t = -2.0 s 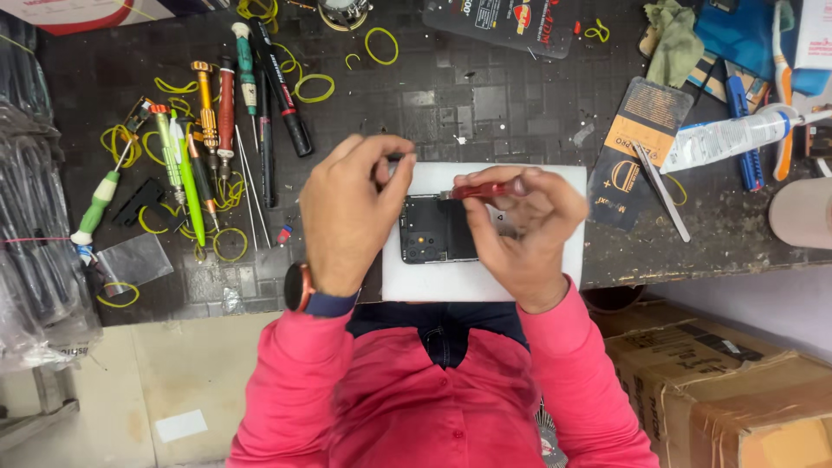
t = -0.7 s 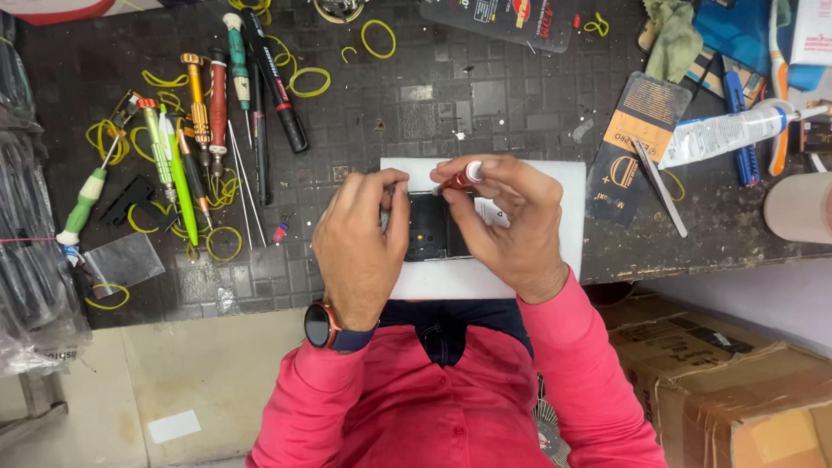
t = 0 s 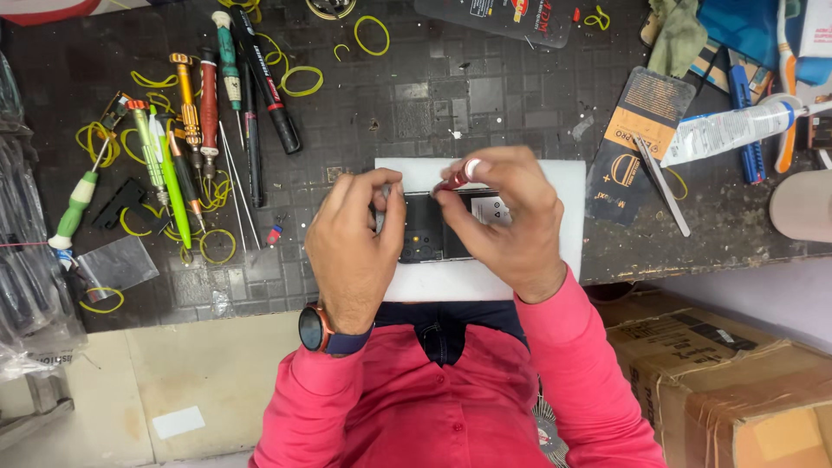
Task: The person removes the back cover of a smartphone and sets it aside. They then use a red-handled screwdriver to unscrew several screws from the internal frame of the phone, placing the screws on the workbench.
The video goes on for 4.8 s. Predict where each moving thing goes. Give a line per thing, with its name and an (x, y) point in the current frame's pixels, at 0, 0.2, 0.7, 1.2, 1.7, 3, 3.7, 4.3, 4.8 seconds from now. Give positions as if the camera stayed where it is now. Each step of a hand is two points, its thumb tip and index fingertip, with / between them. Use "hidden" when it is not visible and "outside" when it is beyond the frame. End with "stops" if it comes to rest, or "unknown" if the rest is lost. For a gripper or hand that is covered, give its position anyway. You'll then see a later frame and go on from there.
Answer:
red-handled screwdriver: (459, 178) (460, 189) (465, 181) (462, 178) (459, 177) (455, 186) (434, 205) (418, 223) (414, 215)
left hand: (397, 189)/(393, 177) (397, 188)/(393, 179) (397, 187)/(393, 177) (397, 187)/(393, 177) (396, 184)/(394, 181) (377, 177)/(373, 157) (385, 183)/(379, 160) (391, 175)/(382, 167) (394, 173)/(381, 171)
right hand: (444, 192)/(481, 158) (440, 204)/(488, 175) (445, 190)/(486, 162) (448, 194)/(491, 163) (446, 194)/(489, 160) (442, 200)/(489, 154) (430, 219)/(453, 177) (409, 232)/(422, 216) (412, 225)/(422, 201)

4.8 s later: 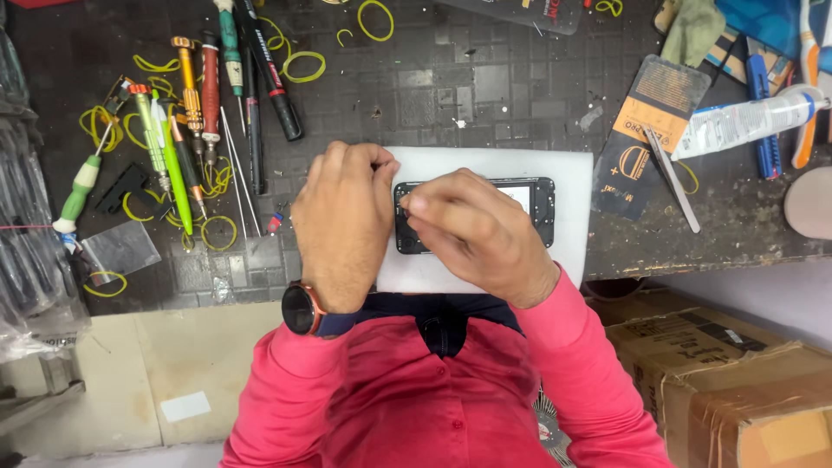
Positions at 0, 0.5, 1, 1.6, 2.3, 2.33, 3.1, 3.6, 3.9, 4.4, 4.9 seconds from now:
red-handled screwdriver: (411, 208) (421, 204) (416, 206) (426, 217) (416, 220) (417, 220) (418, 220) (413, 217) (408, 215) (418, 215) (414, 220)
left hand: (393, 164)/(380, 162) (389, 128)/(375, 122) (388, 185)/(389, 170) (386, 196)/(392, 183) (388, 205)/(393, 185) stops
right hand: (411, 218)/(419, 195) (404, 221)/(426, 195) (416, 216)/(425, 201) (413, 229)/(443, 214) (409, 230)/(433, 212) (411, 226)/(434, 209) (410, 230)/(428, 222) (406, 233)/(418, 204) (407, 224)/(410, 210) (412, 220)/(425, 219) (401, 235)/(425, 212)

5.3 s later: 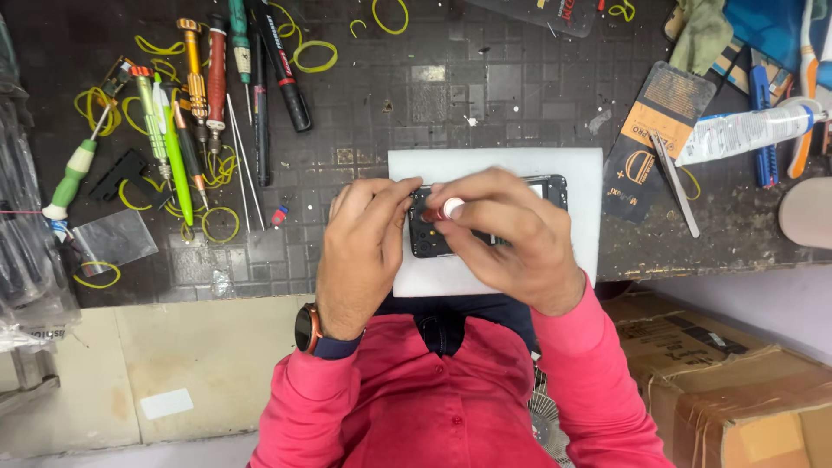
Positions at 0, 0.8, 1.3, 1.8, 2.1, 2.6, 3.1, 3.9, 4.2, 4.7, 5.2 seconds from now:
red-handled screwdriver: (442, 211) (437, 220) (438, 216) (440, 220) (467, 196) (495, 171) (470, 182) (424, 202) (426, 198) (437, 202) (449, 192)
left hand: (403, 204)/(413, 180) (402, 206)/(413, 180) (401, 208)/(414, 179) (403, 207)/(413, 180) (405, 206)/(414, 183) (412, 202)/(414, 183) (428, 147)/(427, 127) (398, 184)/(405, 163) (404, 190)/(417, 167) stops
right hand: (436, 219)/(460, 204) (430, 226)/(457, 214) (436, 225)/(453, 216) (423, 227)/(455, 211) (460, 206)/(504, 175) (489, 180)/(556, 153) (462, 193)/(515, 164) (414, 212)/(421, 191) (417, 212)/(443, 193) (422, 217)/(454, 201) (435, 198)/(471, 181)

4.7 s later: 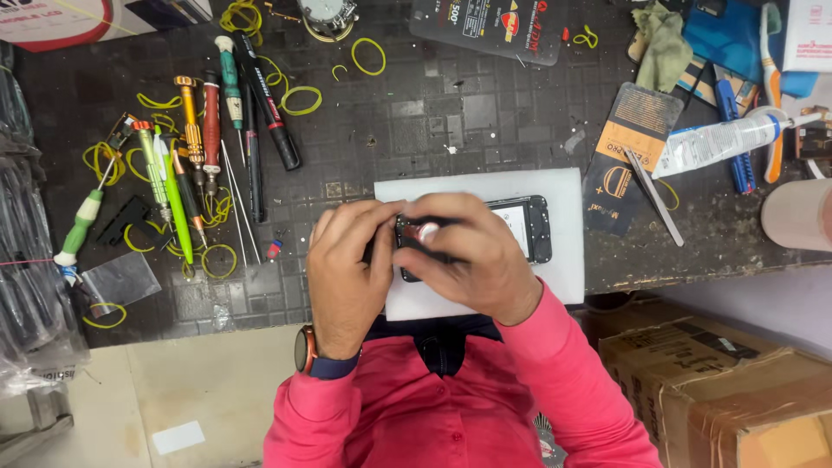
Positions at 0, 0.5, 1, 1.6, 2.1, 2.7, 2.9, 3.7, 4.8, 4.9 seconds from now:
red-handled screwdriver: (416, 231) (425, 222) (424, 223) (421, 223) (420, 219) (434, 205) (442, 201) (433, 198) (431, 203) (431, 204)
left hand: (389, 223)/(399, 203) (391, 221)/(399, 203) (388, 221)/(395, 203) (386, 224)/(395, 202) (385, 227)/(394, 203) (384, 240)/(392, 204) (400, 231)/(394, 211) (389, 180)/(389, 162) (391, 203)/(380, 185) (392, 203)/(379, 185)
right hand: (404, 245)/(431, 231) (414, 228)/(443, 212) (416, 238)/(447, 213) (421, 233)/(438, 213) (406, 231)/(429, 205) (432, 217)/(466, 179) (435, 212)/(479, 174) (428, 208)/(467, 173) (421, 214)/(458, 186) (421, 214)/(458, 189)

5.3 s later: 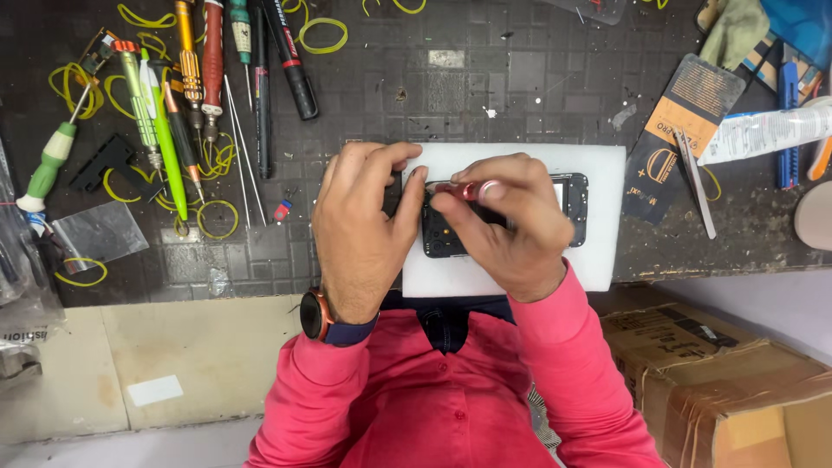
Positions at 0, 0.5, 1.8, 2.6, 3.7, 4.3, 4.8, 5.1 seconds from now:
red-handled screwdriver: (465, 190) (461, 189) (463, 184) (466, 179) (470, 182) (523, 164) (533, 237) (528, 237)
left hand: (421, 171)/(413, 148) (421, 177)/(413, 153) (422, 176)/(413, 154) (418, 177)/(409, 155) (417, 177)/(408, 152) (429, 181)/(423, 170) (423, 175)/(421, 159) (423, 175)/(421, 159)
right hand: (439, 196)/(489, 184) (440, 201)/(483, 178) (449, 194)/(492, 175) (449, 192)/(496, 172) (459, 188)/(510, 167) (520, 168)/(604, 159) (513, 240)/(590, 236) (508, 236)/(582, 232)

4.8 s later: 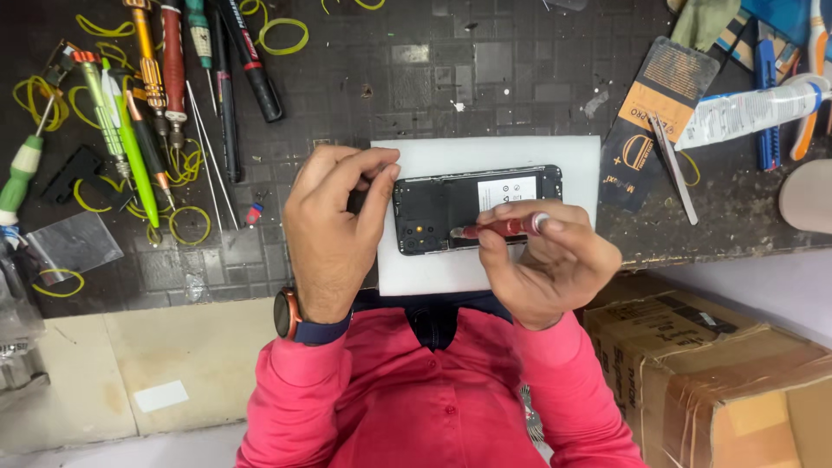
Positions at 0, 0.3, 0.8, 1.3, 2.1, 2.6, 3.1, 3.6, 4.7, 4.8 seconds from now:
red-handled screwdriver: (502, 227) (498, 229) (484, 252) (493, 242) (501, 238) (502, 242) (500, 239) (487, 234) (476, 243) (475, 238)
left hand: (391, 171)/(387, 155) (391, 171)/(387, 155) (398, 159)/(394, 140) (405, 117)/(400, 80) (399, 181)/(396, 170) (398, 179)/(395, 169) (400, 180)/(396, 169) stops
right hand: (484, 232)/(556, 224) (480, 228)/(549, 220) (471, 242)/(503, 242) (480, 240)/(523, 229) (487, 236)/(535, 233) (495, 236)/(531, 238) (487, 236)/(537, 220) (472, 233)/(529, 217) (464, 242)/(513, 234) (463, 239)/(507, 222)

